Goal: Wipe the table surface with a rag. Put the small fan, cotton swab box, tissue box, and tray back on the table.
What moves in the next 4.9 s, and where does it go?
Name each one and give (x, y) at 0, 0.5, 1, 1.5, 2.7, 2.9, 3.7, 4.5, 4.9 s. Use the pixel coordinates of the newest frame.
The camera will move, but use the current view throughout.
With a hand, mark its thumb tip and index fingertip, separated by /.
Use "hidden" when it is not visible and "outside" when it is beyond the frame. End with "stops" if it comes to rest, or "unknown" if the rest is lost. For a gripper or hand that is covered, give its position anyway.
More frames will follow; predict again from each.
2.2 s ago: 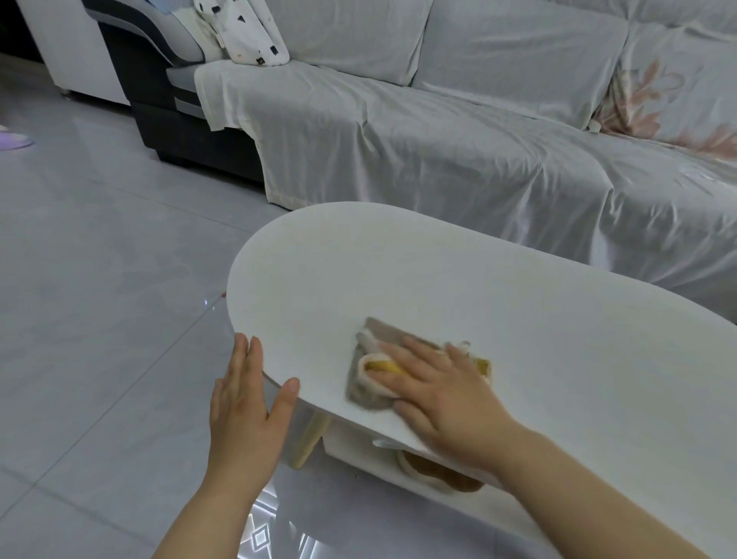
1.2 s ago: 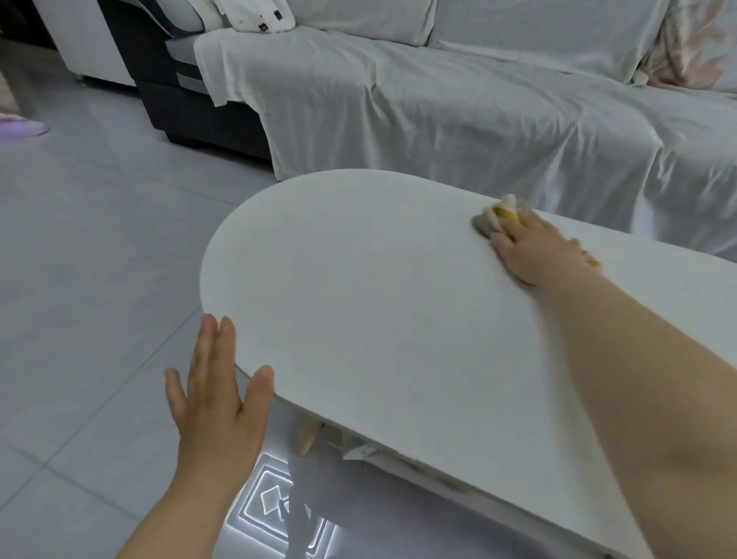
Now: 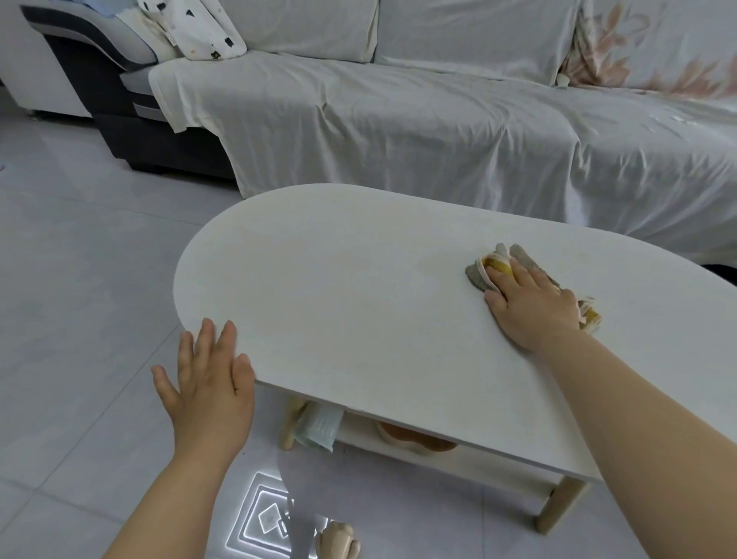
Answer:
yellow and grey rag: (521, 280) (668, 333) (580, 384) outside hidden hidden hidden outside hidden
small beige bear-shaped fan: (337, 545) (337, 545) (337, 545) (337, 545) outside outside outside (291, 292) (239, 226)
left hand: (232, 352)/(225, 317) (386, 361)/(376, 318) (394, 369)/(389, 330) (390, 370)/(387, 332) outside outside outside/(312, 520) (285, 300)/(236, 251) (250, 214)/(190, 182)
right hand: (487, 287)/(487, 262) (593, 339)/(588, 303) (496, 386)/(482, 342) outside outside/(378, 521) outside/(366, 519) outside/(332, 498) (283, 344)/(292, 292) (364, 313)/(373, 279)

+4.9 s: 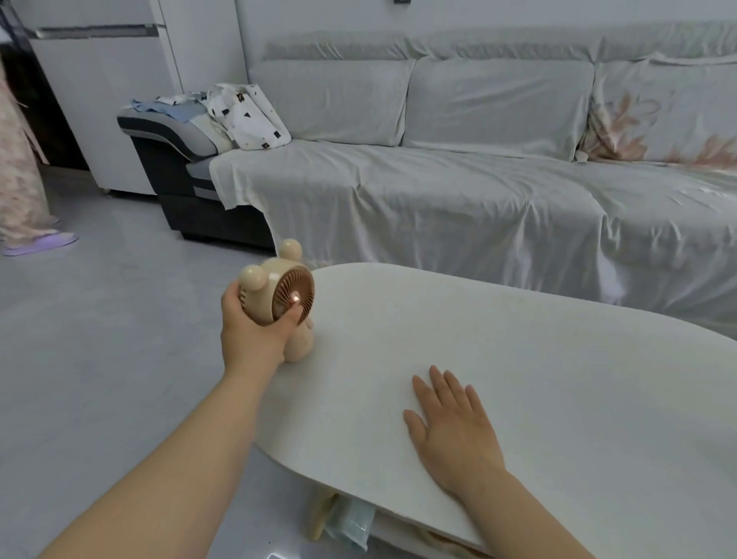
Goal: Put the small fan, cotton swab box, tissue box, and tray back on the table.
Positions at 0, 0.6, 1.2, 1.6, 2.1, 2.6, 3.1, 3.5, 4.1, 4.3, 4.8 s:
small beige bear-shaped fan: (282, 302) (282, 276) stops
pale green cotton swab box: (351, 521) (351, 521) (351, 521) (351, 520) (355, 503) (350, 542) (280, 541) (354, 369) (367, 310) (349, 286) (331, 270)
left hand: (301, 304)/(250, 276) (301, 285)/(237, 255) (246, 381)/(238, 367) (325, 536)/(339, 537) (346, 495)/(341, 505) outside/(338, 555) outside/(251, 551) (325, 392)/(340, 360) (297, 378)/(293, 347) stops
right hand: (406, 401)/(413, 363) (407, 401)/(414, 362) (425, 413)/(422, 381) outside/(361, 542) (367, 513)/(370, 483) (338, 555)/(375, 512) outside/(299, 502) (339, 411)/(361, 365) (362, 335)/(384, 317) (345, 310)/(365, 293) (344, 293)/(358, 272)

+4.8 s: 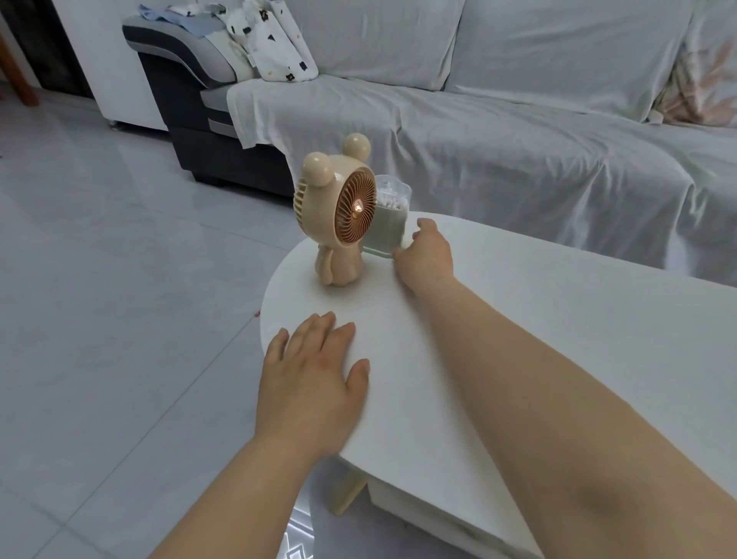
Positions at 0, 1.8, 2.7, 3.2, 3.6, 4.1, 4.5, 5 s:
dark green tissue pack: hidden (588, 515) outside outside outside outside outside outside
amber flower-shaped tray: hidden (502, 500) outside stops
left hand: (359, 345)/(349, 302) (469, 512)/(461, 496) outside unknown
right hand: (401, 247)/(417, 223) (613, 526)/(593, 506) outside unknown

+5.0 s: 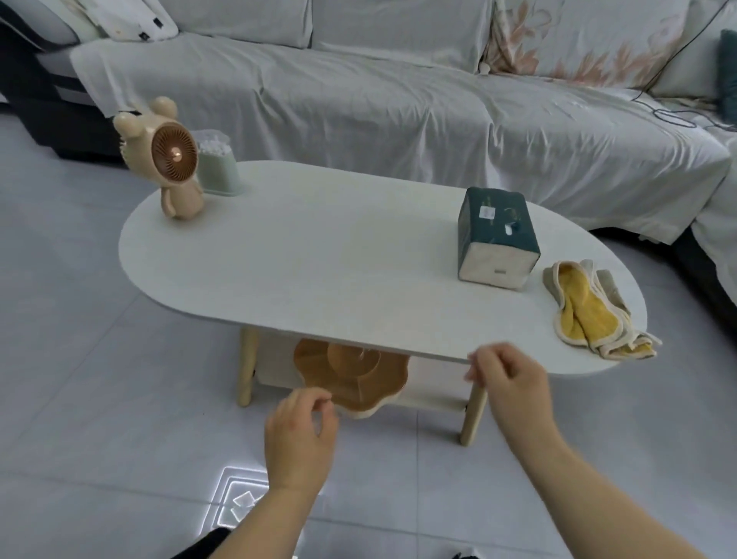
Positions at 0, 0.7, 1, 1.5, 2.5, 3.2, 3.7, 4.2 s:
amber flower-shaped tray: (351, 369) (352, 367) (352, 370) (329, 439) (367, 288) (376, 276) (382, 228) (387, 220)
left hand: (325, 400)/(333, 402) (323, 376)/(313, 390) (323, 384)/(326, 397) (283, 458)/(286, 477) (298, 298)/(304, 317) (352, 337)/(288, 263) (356, 269)/(313, 217) (362, 263)/(315, 210)
right hand: (474, 352)/(466, 365) (394, 375)/(393, 372) (394, 374)/(405, 380) (387, 430)/(395, 434) (428, 312)/(423, 312) (391, 354)/(439, 290) (410, 272)/(442, 236) (413, 268)/(447, 227)

